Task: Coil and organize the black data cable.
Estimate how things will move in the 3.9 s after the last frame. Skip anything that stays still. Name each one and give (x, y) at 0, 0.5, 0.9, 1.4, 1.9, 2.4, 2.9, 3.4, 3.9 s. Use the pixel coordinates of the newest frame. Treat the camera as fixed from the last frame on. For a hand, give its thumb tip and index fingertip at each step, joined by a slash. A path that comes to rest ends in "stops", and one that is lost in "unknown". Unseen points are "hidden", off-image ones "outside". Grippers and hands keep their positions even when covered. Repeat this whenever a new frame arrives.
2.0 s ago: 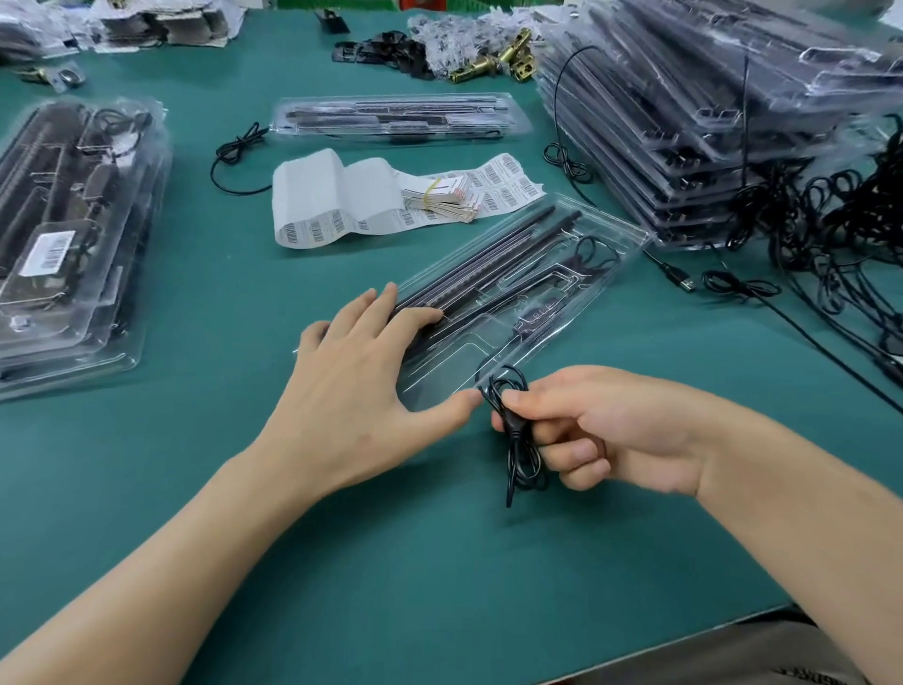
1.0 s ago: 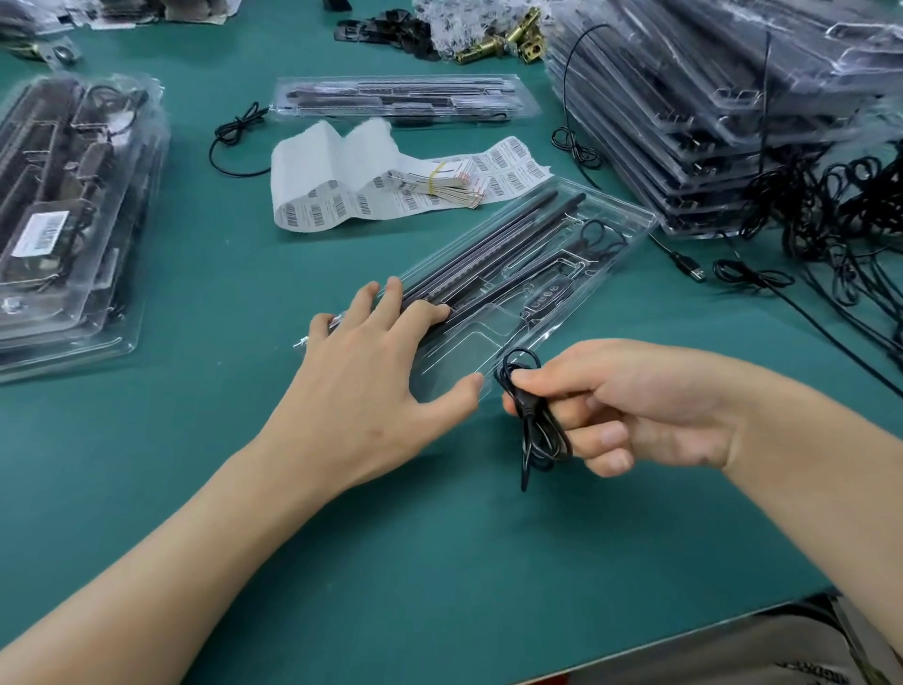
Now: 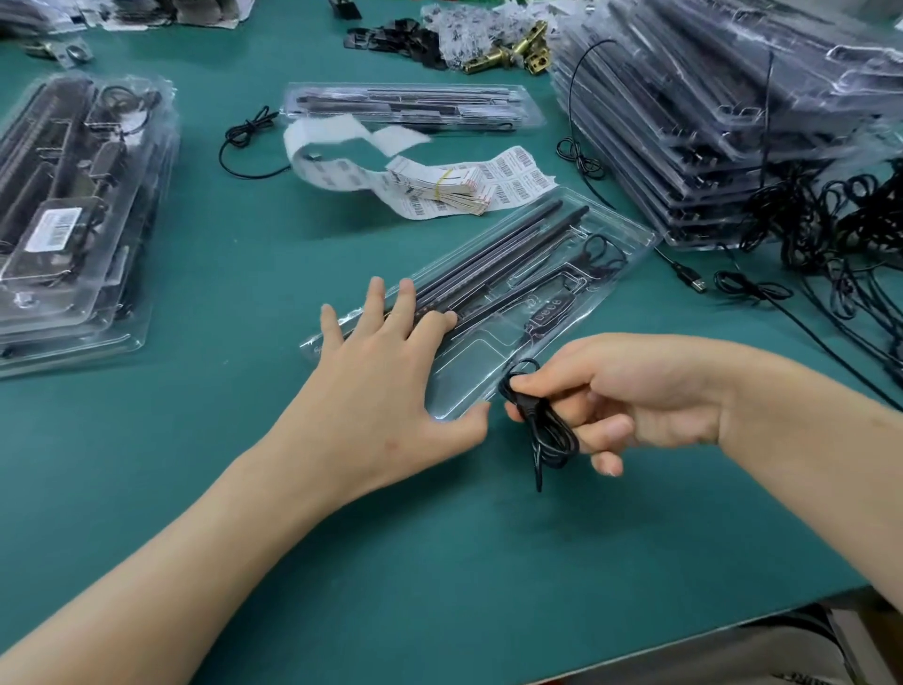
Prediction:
coiled black USB cable: (542, 421) (533, 424) (548, 400) (525, 403) (522, 412) (520, 408) (524, 416) (539, 412) (528, 414)
left hand: (491, 404)/(452, 323) (475, 381)/(460, 372) (472, 376)/(468, 368) (473, 372)/(483, 367) (479, 373)/(471, 372) (475, 367)/(458, 376) (471, 364)/(459, 376) (478, 378)/(469, 373) (465, 396)/(459, 377)
right hand: (504, 388)/(513, 422) (498, 391)/(509, 425) (511, 365)/(522, 397) (493, 371)/(500, 398) (493, 380)/(500, 406) (489, 354)/(494, 395) (493, 362)/(497, 406) (495, 365)/(507, 405) (496, 361)/(513, 409)

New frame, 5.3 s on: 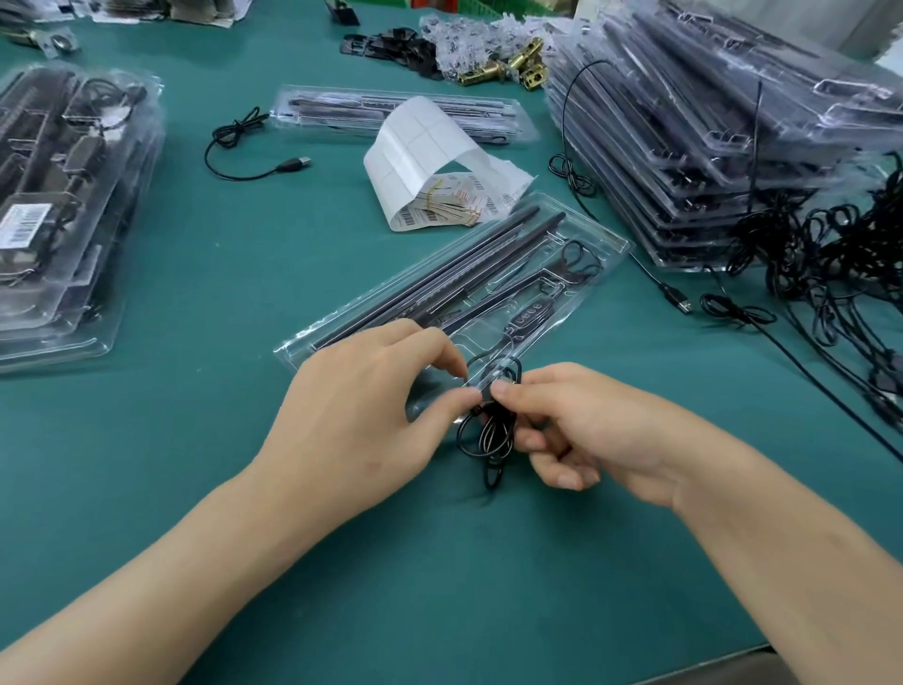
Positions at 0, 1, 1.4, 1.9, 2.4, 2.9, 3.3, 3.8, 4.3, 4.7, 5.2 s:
coiled black USB cable: (492, 428) (504, 395) (501, 405) (502, 404) (497, 397) (490, 402) (494, 392) (489, 395) (482, 381) (481, 386) (471, 381)
left hand: (480, 381)/(462, 378) (467, 400)/(456, 352) (465, 398)/(455, 352) (470, 406)/(457, 353) (470, 400)/(444, 351) (472, 400)/(448, 354) (467, 402)/(453, 360) (470, 400)/(455, 360) (460, 403)/(451, 363) (463, 400)/(452, 361) (459, 406)/(448, 369)
right hand: (487, 387)/(513, 417) (497, 355)/(538, 379) (494, 360)/(512, 406) (490, 363)/(508, 405) (489, 356)/(502, 401) (495, 381)/(506, 413) (503, 361)/(501, 393) (483, 443)/(496, 408) (482, 397)/(491, 393) (487, 433)/(489, 382) (504, 371)/(501, 373)

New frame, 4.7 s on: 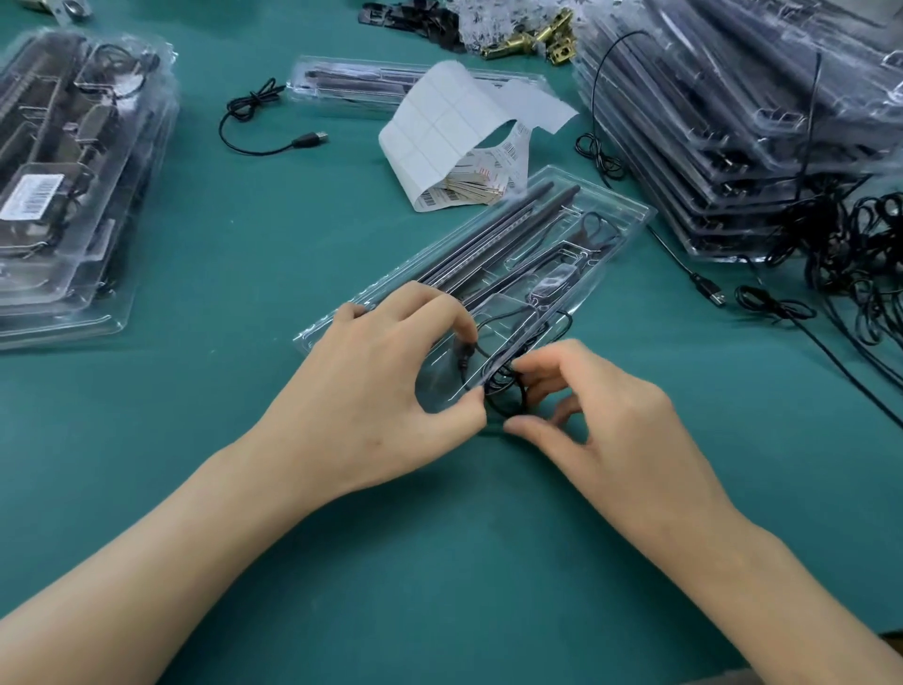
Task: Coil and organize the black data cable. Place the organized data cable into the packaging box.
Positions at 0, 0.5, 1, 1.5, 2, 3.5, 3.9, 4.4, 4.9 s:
coiled black USB cable: (501, 376) (491, 370) (473, 361) (471, 358) (465, 366) (435, 360) stops
clear plastic blister package with black lamp parts: (477, 281) (479, 283) (479, 284) (485, 286) (487, 291) (493, 304) stops
white strip of barcode labels: (453, 136) (453, 136) (453, 136) (453, 136) (453, 136) (397, 109) (401, 160) stops
left hand: (486, 391)/(475, 350) (481, 397)/(470, 358) (482, 403)/(459, 361) (475, 407)/(459, 359) (474, 418)/(463, 366) (401, 297)/(419, 291) (472, 183)/(496, 151) (473, 180)/(479, 155) (470, 187)/(469, 159)
right hand: (508, 426)/(513, 373) (528, 362)/(525, 364) (509, 388)/(502, 388) (560, 387)/(544, 364) (588, 384)/(557, 374) (421, 181)/(378, 169) (477, 150)/(478, 142) (467, 166)/(469, 166) (482, 172)/(472, 172)

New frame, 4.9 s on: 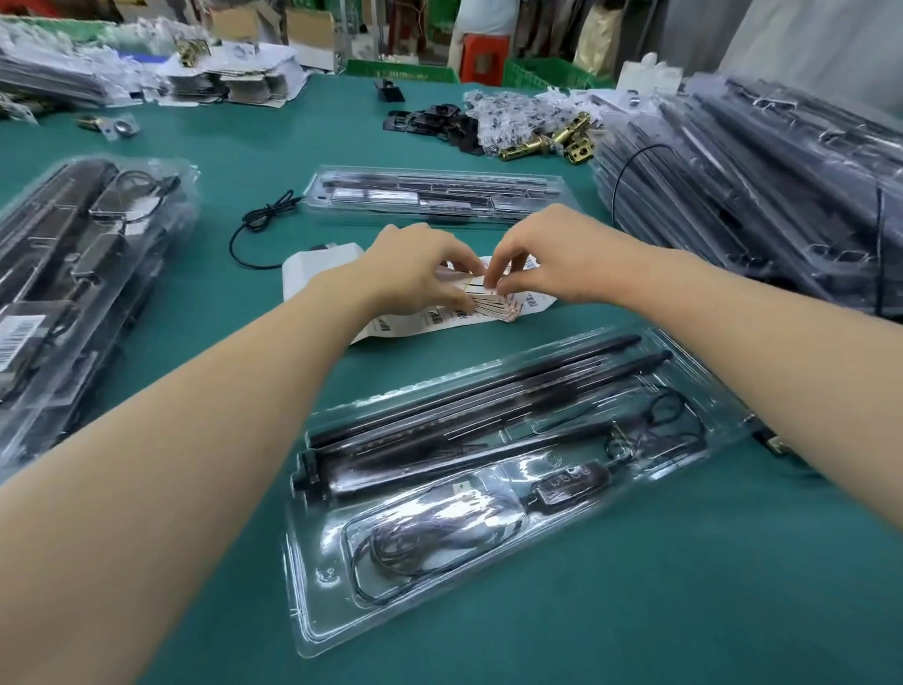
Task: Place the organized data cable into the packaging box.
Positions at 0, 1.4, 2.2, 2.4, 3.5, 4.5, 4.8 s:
coiled black USB cable: (427, 537) (427, 537) (427, 537) (427, 537) (427, 537) (446, 518) (448, 518)
small folded white instruction leaflet: hidden hidden hidden hidden (576, 509) outside (479, 669)
left hand: (482, 303)/(482, 270) (499, 299)/(493, 273) (486, 269)/(480, 274) (489, 280)/(482, 274) (566, 471)/(561, 473) (408, 604)/(403, 617) (402, 591)/(394, 619)
right hand: (494, 289)/(484, 289) (495, 306)/(492, 230) (491, 268)/(484, 274) (492, 282)/(485, 279) (627, 459)/(620, 476) (494, 684)/outside (477, 664)/(445, 653)

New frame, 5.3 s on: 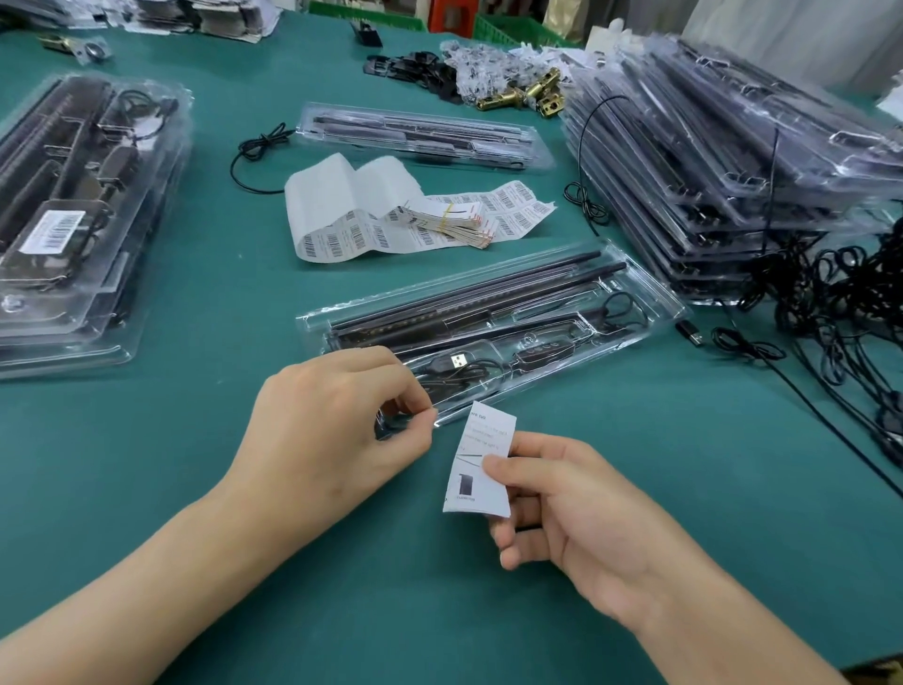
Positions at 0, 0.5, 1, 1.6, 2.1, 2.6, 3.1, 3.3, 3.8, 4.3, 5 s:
coiled black USB cable: (449, 381) (451, 380) (461, 377) (484, 374) (481, 372) stops
small folded white instruction leaflet: (481, 460) (470, 438) (469, 448) (472, 444) (555, 457) (521, 461) (519, 440) (516, 438) (513, 445) (515, 460) (512, 454)
left hand: (422, 416)/(418, 425) (425, 416)/(417, 426) (440, 419)/(435, 386) (443, 385)/(442, 365) (420, 411)/(413, 398) (420, 404)/(412, 392) (419, 400)/(410, 393) (421, 397)/(413, 394) (422, 398)/(411, 395) (426, 385)/(413, 396) (432, 382)/(413, 400)
right hand: (475, 468)/(449, 473) (471, 441)/(448, 426) (481, 408)/(469, 448) (485, 428)/(498, 427) (554, 411)/(542, 413) (507, 416)/(518, 404) (500, 399)/(535, 400) (500, 408)/(539, 407) (497, 390)/(522, 391) (499, 412)/(519, 408) (498, 412)/(520, 410)

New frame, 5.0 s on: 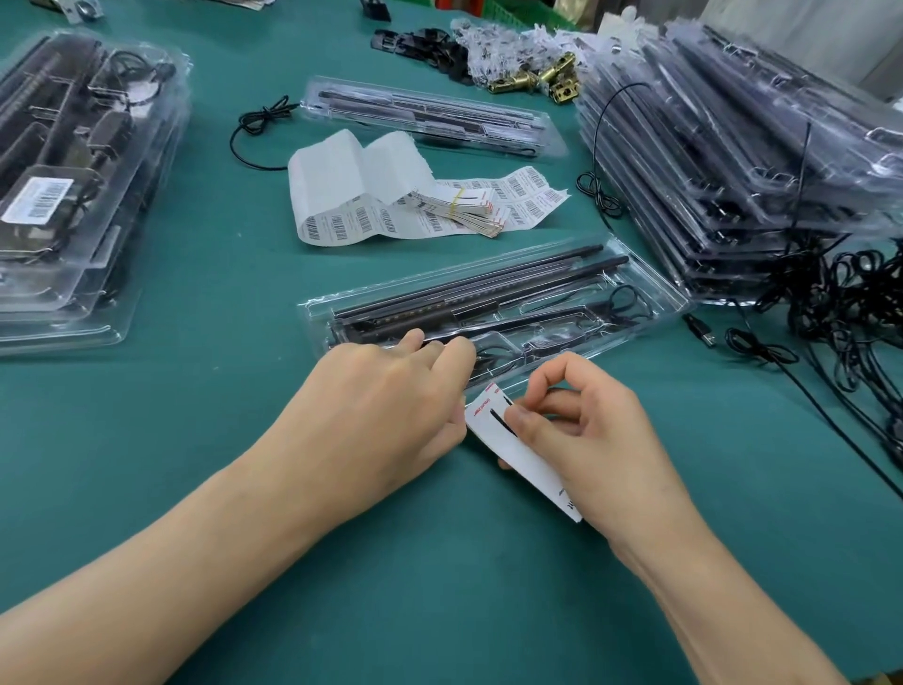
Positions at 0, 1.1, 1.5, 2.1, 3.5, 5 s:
small folded white instruction leaflet: (522, 453) (522, 444) (528, 435) (539, 477) (502, 431) (536, 486)
left hand: (443, 377)/(421, 395) (408, 407)/(424, 392) (452, 389)/(436, 405) (448, 404)/(432, 398) (464, 385)/(447, 405) (460, 377)/(432, 405)
right hand: (507, 409)/(532, 409) (513, 407)/(555, 408) (522, 389)/(562, 402) (522, 421)/(529, 411) (499, 387)/(500, 399) (526, 438)/(494, 388)

